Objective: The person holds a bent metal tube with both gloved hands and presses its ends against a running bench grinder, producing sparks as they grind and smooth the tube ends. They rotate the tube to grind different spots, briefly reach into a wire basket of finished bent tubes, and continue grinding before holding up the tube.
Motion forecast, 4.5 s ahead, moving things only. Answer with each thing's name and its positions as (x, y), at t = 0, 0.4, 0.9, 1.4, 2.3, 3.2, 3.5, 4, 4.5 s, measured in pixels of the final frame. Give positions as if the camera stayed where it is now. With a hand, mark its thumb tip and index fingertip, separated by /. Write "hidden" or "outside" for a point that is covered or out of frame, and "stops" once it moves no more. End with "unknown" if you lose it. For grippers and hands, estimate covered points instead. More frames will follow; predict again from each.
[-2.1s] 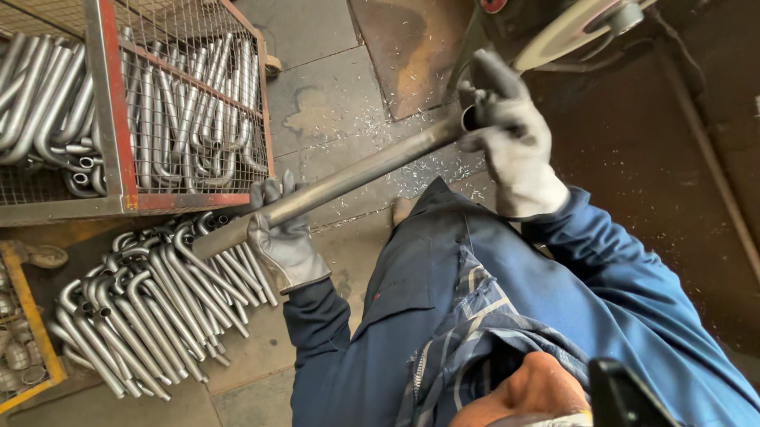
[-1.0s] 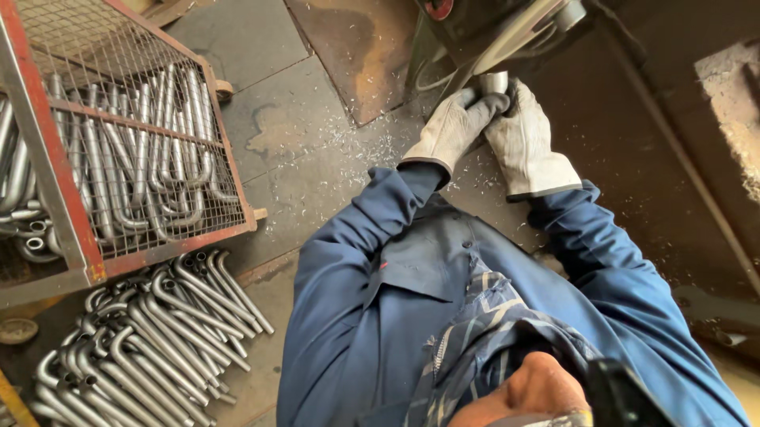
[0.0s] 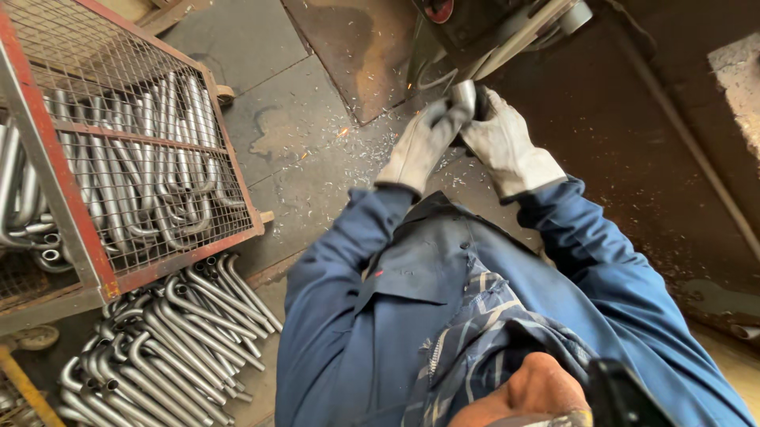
bent steel tube: (463, 101) (406, 192) (381, 161) (379, 163) (332, 195) (347, 337) (342, 373) (288, 385) (175, 380)
left hand: (458, 117)/(464, 107) (345, 229)/(349, 215) (306, 204)/(316, 173) (287, 199)/(300, 175) (252, 286)/(231, 247) outside outside outside outside
right hand: (461, 114)/(471, 88) (504, 130)/(484, 118) (524, 110)/(513, 109) (507, 96)/(488, 97) (443, 154)/(423, 91) (325, 264)/(299, 239) (297, 263)/(265, 231) (133, 267)/(57, 251) (101, 283)/(24, 312)

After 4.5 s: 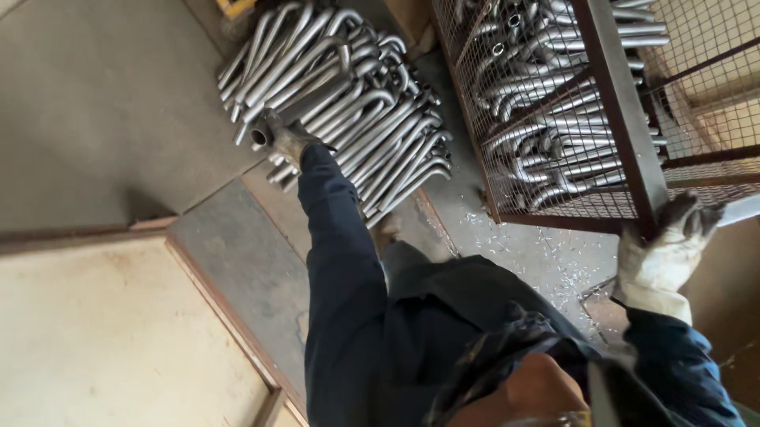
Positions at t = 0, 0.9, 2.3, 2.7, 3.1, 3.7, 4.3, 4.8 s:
bent steel tube: (306, 109) (217, 147) stops
bent steel tube: hidden hidden hidden outside outside (660, 203) outside outside
left hand: (260, 78)/(246, 85) (526, 57)/(513, 0) outside outside outside outside (680, 142)/(681, 107) (708, 419)/(693, 366)
right hand: (638, 212)/(695, 191) (642, 236)/(704, 200) outside outside outside unknown

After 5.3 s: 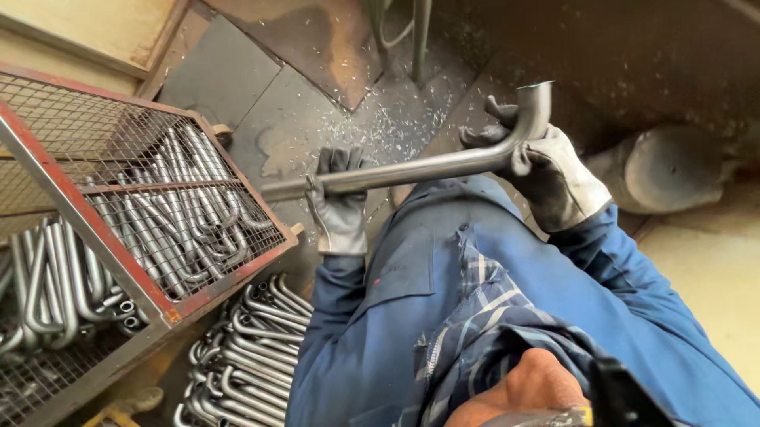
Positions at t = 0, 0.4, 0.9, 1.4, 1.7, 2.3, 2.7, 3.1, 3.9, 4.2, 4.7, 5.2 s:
bent steel tube: (416, 171) (431, 135) (407, 101) (385, 98) (377, 98) (377, 111) (382, 112) (383, 110) (392, 103) (390, 99) (387, 100) (395, 98)
left hand: (310, 174)/(324, 141) (345, 193)/(339, 163) (337, 180)/(324, 155) (313, 177)/(305, 152) (302, 174)/(294, 146) (302, 181)/(295, 154) (307, 185)/(300, 159) (309, 184)/(302, 159) (313, 179)/(303, 153) (308, 176)/(301, 151) (305, 178)/(298, 150) (318, 172)/(313, 144)
right hand: (519, 140)/(494, 106) (517, 24)/(487, 39) outside outside outside outside/(450, 0) outside/(448, 2) outside outside outside outside outside

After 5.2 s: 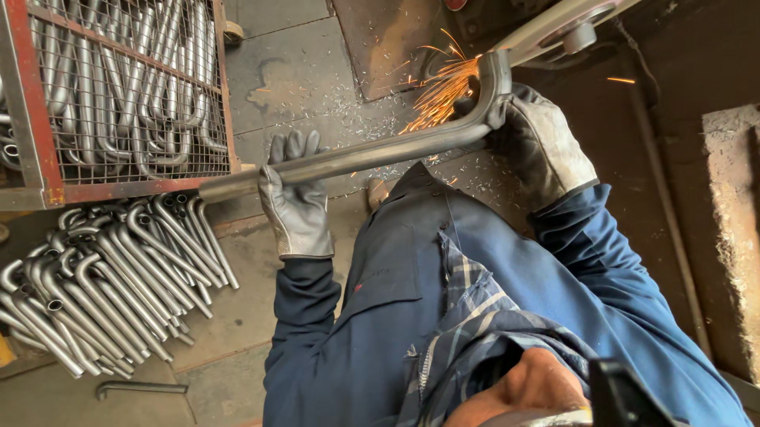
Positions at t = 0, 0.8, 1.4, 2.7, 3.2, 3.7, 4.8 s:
bent steel tube: (368, 154) (361, 155) (357, 158) (331, 104) (309, 131) (388, 156) (477, 113)
left hand: (265, 169)/(279, 138) (247, 167)/(262, 133) (246, 166)/(260, 129) (233, 67)/(254, 40) (190, 115)/(212, 86) (281, 157)/(299, 140) (435, 133)/(443, 106)
right hand: (487, 109)/(479, 102) (496, 104)/(472, 100) (504, 116)/(481, 101) (495, 128)/(477, 108) (483, 111)/(457, 100) (503, 115)/(485, 113) (457, 143)/(459, 114)

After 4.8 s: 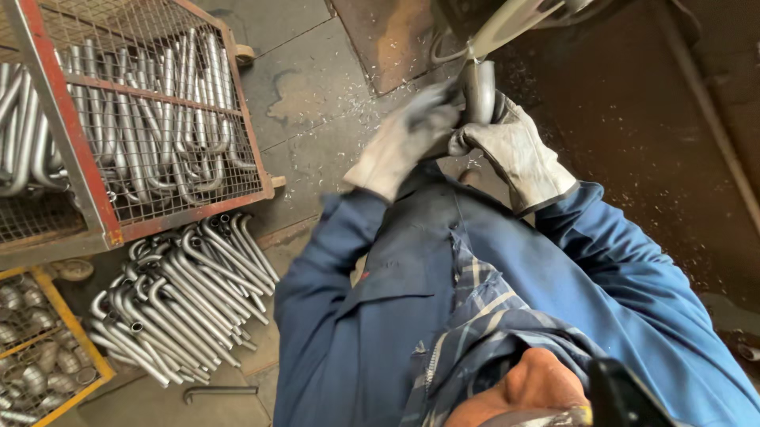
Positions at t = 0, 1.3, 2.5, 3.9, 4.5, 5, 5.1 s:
bent steel tube: (477, 101) (444, 107) (556, 133) (551, 110) (557, 107) (459, 129) (452, 134)
left hand: (433, 131)/(439, 101) (462, 116)/(455, 96) (430, 101)/(469, 89) (421, 101)/(455, 93) (425, 98)/(461, 87) (459, 145)/(471, 125) (464, 147)/(466, 118)
right hand: (461, 136)/(460, 105) (452, 148)/(458, 107) (680, 126)/(660, 133) (705, 71)/(687, 80) (725, 56)/(696, 63) (507, 163)/(505, 135) (471, 163)/(472, 120)

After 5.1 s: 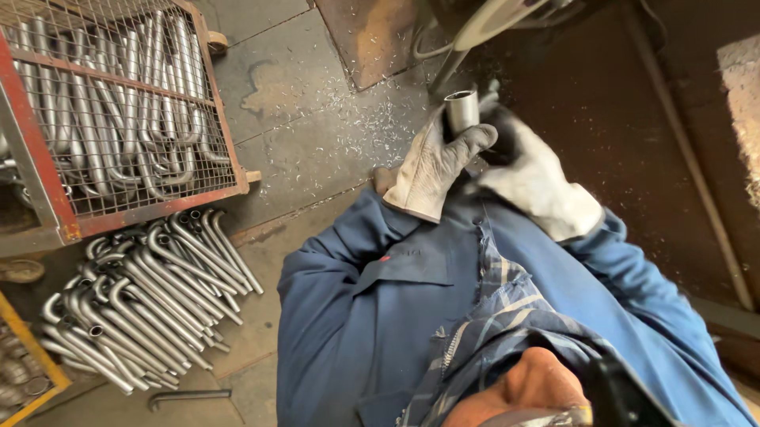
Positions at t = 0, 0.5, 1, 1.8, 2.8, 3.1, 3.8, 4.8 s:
bent steel tube: (467, 121) (409, 151) (408, 145) (404, 146) (382, 110) (386, 106) (401, 129) (394, 151)
left hand: (483, 134)/(484, 103) (373, 177)/(376, 178) (301, 166)/(312, 138) (284, 173)/(300, 143) (255, 106)/(284, 80) (259, 97)/(288, 74) (282, 139)/(304, 111) (271, 175)/(291, 143)
right hand: (486, 153)/(487, 106) (510, 167)/(501, 134) (533, 67)/(508, 74) (513, 91)/(488, 101) (528, 82)/(510, 78) (531, 89)/(514, 74) (531, 94)/(517, 92) (536, 90)/(510, 73)

